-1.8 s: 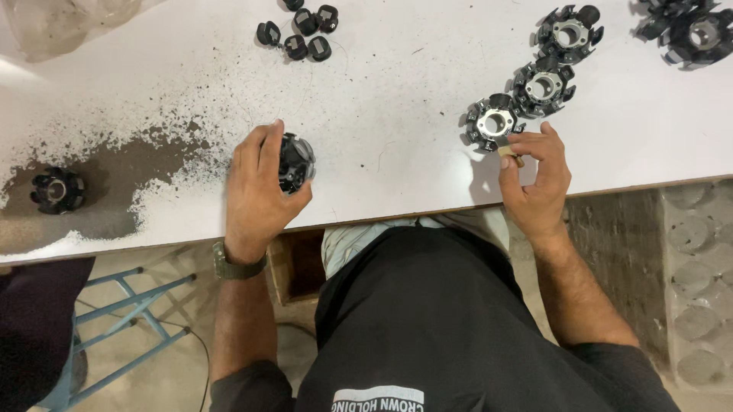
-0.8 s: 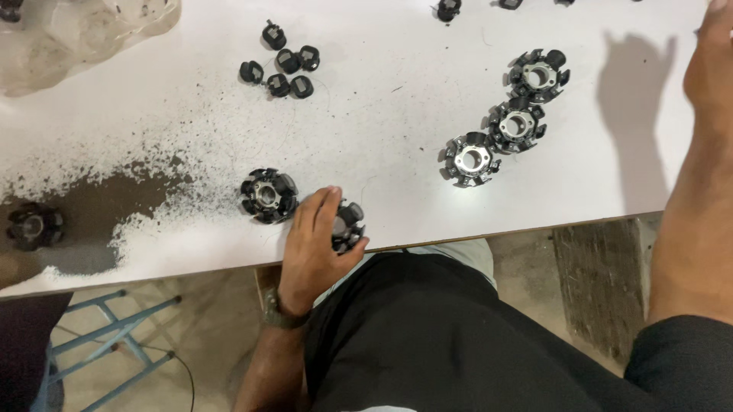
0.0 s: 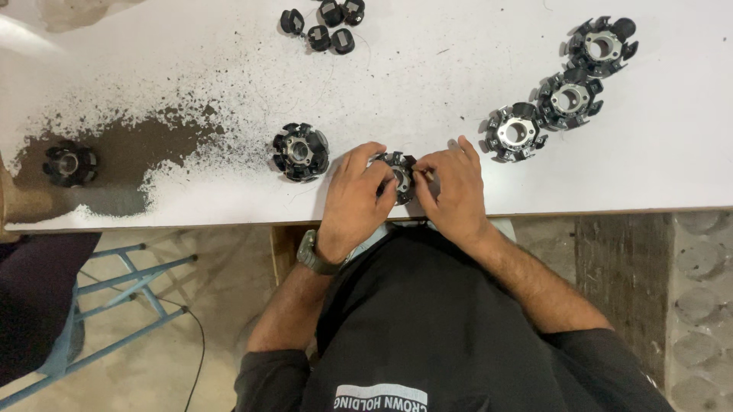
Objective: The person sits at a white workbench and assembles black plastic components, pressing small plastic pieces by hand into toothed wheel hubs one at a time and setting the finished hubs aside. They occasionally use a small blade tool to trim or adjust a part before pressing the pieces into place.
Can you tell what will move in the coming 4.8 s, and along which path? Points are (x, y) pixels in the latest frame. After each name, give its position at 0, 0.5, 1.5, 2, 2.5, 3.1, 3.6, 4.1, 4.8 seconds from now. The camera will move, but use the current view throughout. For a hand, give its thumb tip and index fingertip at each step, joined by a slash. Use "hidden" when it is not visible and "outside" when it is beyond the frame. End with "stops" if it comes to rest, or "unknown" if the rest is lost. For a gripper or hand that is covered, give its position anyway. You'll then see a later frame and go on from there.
small blade tool with taped handle: (425, 174) (427, 182) (420, 189) (421, 190) (419, 189) (425, 180) (422, 178) (421, 175) (414, 189)
left hand: (393, 184)/(386, 178) (403, 185)/(400, 165) (399, 181)/(394, 180) (398, 183)/(391, 183) (390, 179)/(383, 178) (391, 182)/(382, 173) (382, 176)/(381, 170) (388, 179)/(385, 171) (382, 188)/(377, 183)
right hand: (419, 176)/(420, 167) (422, 184)/(427, 171) (416, 191)/(417, 179) (415, 191)/(414, 181) (416, 190)/(415, 181) (419, 180)/(421, 172) (417, 181)/(420, 172) (415, 178)/(417, 168) (412, 194)/(411, 182)

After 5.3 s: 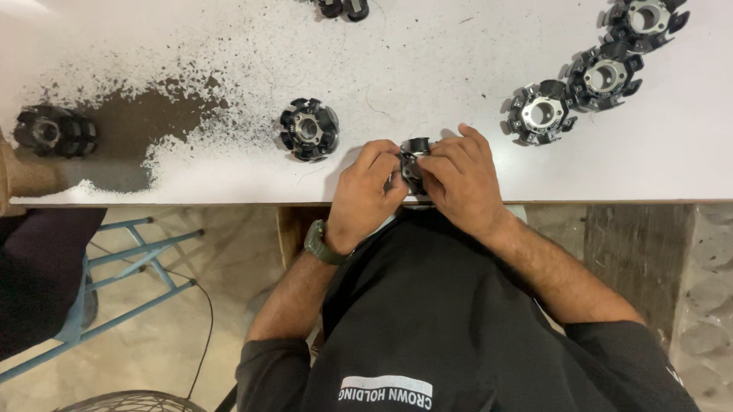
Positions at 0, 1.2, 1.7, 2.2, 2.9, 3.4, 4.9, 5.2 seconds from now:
small blade tool with taped handle: hidden (453, 179) (446, 183) (447, 182) (451, 182) (455, 170) (439, 184) (451, 163)
black toothed wheel hub: (413, 167) (525, 108) stops
black toothed wheel hub: (308, 128) (421, 170) (419, 172) (419, 173) (419, 174) (422, 173) (424, 178) (425, 179)
left hand: (397, 175)/(396, 167) (424, 174)/(421, 160) (422, 178)/(422, 168) (423, 172)/(416, 171) (413, 172)/(405, 166) (411, 166)/(408, 154) (407, 178)/(408, 172) (409, 179)/(409, 173)
right hand: (425, 169)/(423, 162) (449, 182)/(452, 170) (442, 181)/(444, 172) (440, 182)/(444, 172) (442, 179)/(448, 172) (447, 170)/(452, 164) (431, 183)/(435, 176) (431, 185)/(433, 178)

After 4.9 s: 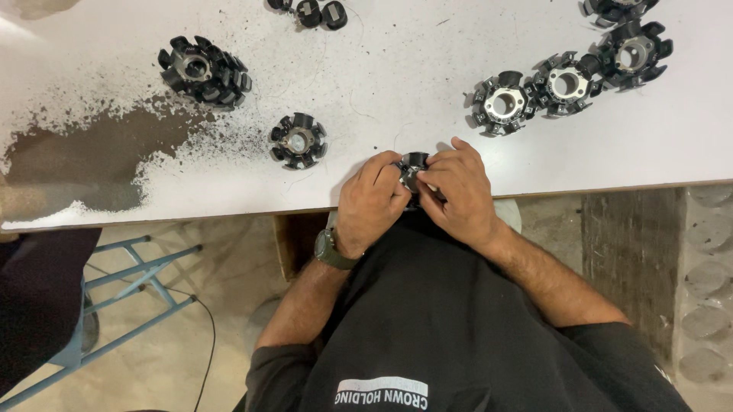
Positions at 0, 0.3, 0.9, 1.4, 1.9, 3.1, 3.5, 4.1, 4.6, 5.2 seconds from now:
small blade tool with taped handle: (426, 183) (436, 161) (459, 113) (427, 158) (417, 182) (412, 180) (422, 173) (420, 171) (414, 181) hidden
black toothed wheel hub: (411, 179) (412, 179) (435, 106) (440, 95) stops
black toothed wheel hub: (298, 141) (298, 141) (298, 136) (392, 175) (389, 173) (390, 173) (390, 173) (386, 175) (394, 179) (392, 179)
left hand: (396, 180)/(395, 173) (397, 180)/(397, 174) (330, 139)/(262, 99) (403, 187)/(396, 167) (387, 179)/(384, 170) (389, 170)/(381, 171) (387, 169)/(378, 160) (377, 174)/(380, 162) (382, 173)/(380, 163) (379, 181)/(376, 175)
right hand: (419, 182)/(422, 175) (419, 184)/(419, 178) (447, 113)/(449, 106) (433, 168)/(438, 157) (411, 183)/(410, 172) (408, 182)/(407, 173) (415, 172)/(418, 166) (413, 171)/(415, 165) (407, 182)/(408, 172) (404, 183)/(402, 176)

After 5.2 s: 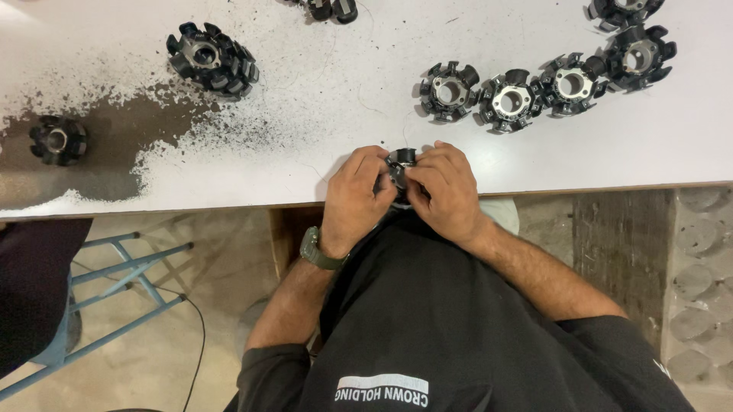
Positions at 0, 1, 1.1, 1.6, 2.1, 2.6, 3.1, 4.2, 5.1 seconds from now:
small blade tool with taped handle: hidden (482, 159) (482, 159) (482, 159) (482, 159) hidden hidden (475, 134) (508, 114)
black toothed wheel hub: (399, 174) (445, 74) (446, 74) (514, 93) (502, 98) (554, 99) (586, 116) hidden hidden
black toothed wheel hub: (572, 85) (570, 84) (568, 85) (649, 53) outside (636, 117) (678, 114) hidden hidden
black toothed wheel hub: (625, 6) (625, 6) (625, 6) (625, 6) outside hidden hidden hidden hidden
black toothed wheel hub: (202, 54) (202, 54) (202, 54) (202, 54) (202, 54) (202, 54) (202, 54) (202, 54) (309, 119)
left hand: (385, 176)/(382, 170) (462, 116)/(465, 40) (470, 114)/(467, 34) (517, 144)/(542, 58) (499, 148)/(529, 67) (520, 139)/(579, 72) (545, 156)/(598, 65) (159, 14)/outside (318, 154)/(298, 62)
right hand: (409, 178)/(409, 171) (547, 118)/(572, 84) (541, 123)/(562, 95) (593, 81)/(640, 61) (584, 6)/outside (533, 153)/(625, 116) (533, 145)/(573, 104) (485, 151)/(482, 135) (511, 128)/(525, 113)

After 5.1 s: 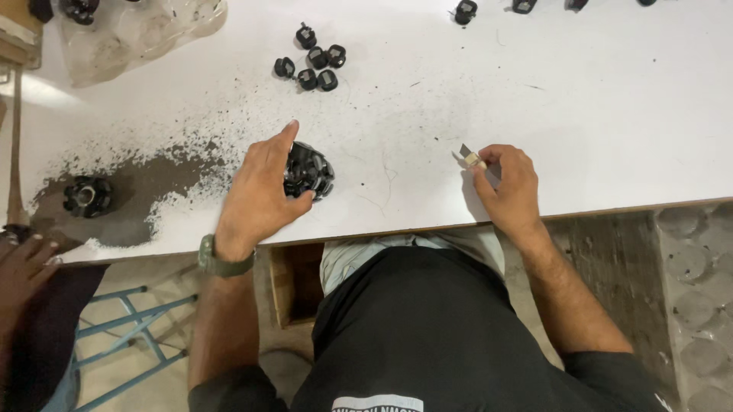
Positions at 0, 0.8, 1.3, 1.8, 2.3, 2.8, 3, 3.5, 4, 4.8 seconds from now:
small blade tool with taped handle: (472, 158) (465, 177) (425, 212) (418, 212) (421, 211) (421, 213) (423, 213) (421, 213) (418, 212) (414, 213)
black toothed wheel hub: (298, 169) (399, 203) (398, 204) stops
left hand: (307, 198)/(289, 125) (413, 210)/(402, 197) (401, 207)/(396, 198) (397, 207)/(394, 198) (399, 205)/(393, 203) (400, 206)/(393, 200) (401, 211)/(394, 200) (398, 211)/(391, 203) (393, 207)/(390, 198) (391, 209)/(389, 201)
right hand: (475, 170)/(484, 156) (467, 186)/(471, 173) (419, 212)/(422, 202) (416, 212)/(415, 202) (415, 211)/(417, 201) (415, 212)/(415, 202) (416, 213)/(418, 203) (415, 212)/(415, 202) (412, 213)/(413, 202) (409, 211)/(409, 203)

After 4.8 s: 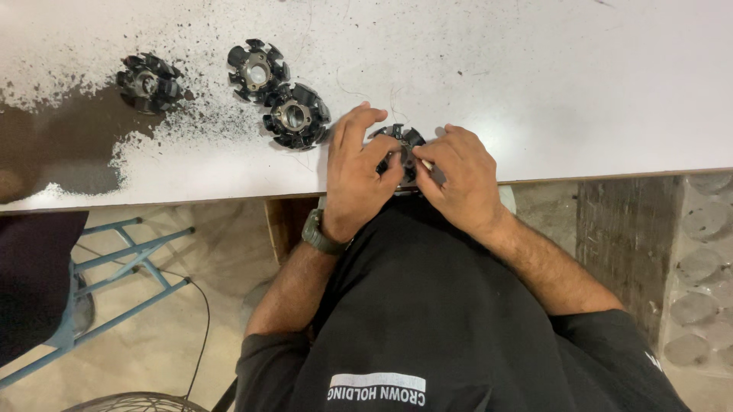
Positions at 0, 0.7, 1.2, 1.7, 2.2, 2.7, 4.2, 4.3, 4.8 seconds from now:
small blade tool with taped handle: (424, 164) (431, 165) (426, 163) (434, 155) (432, 150) (435, 147) (429, 156) (429, 154) (422, 172)
left hand: (396, 157)/(394, 148) (398, 155)/(392, 152) (401, 154)/(395, 152) (396, 161)/(384, 148) (386, 149)/(379, 138) (392, 151)/(384, 139) (380, 150)/(380, 144) (379, 157)/(378, 150) (382, 154)/(383, 147)
right hand: (417, 161)/(419, 152) (422, 165)/(428, 154) (421, 161)/(419, 153) (426, 153)/(432, 143) (420, 149)/(427, 141) (423, 148)/(428, 138) (418, 158)/(421, 145) (418, 158)/(421, 145) (410, 173)/(415, 164)

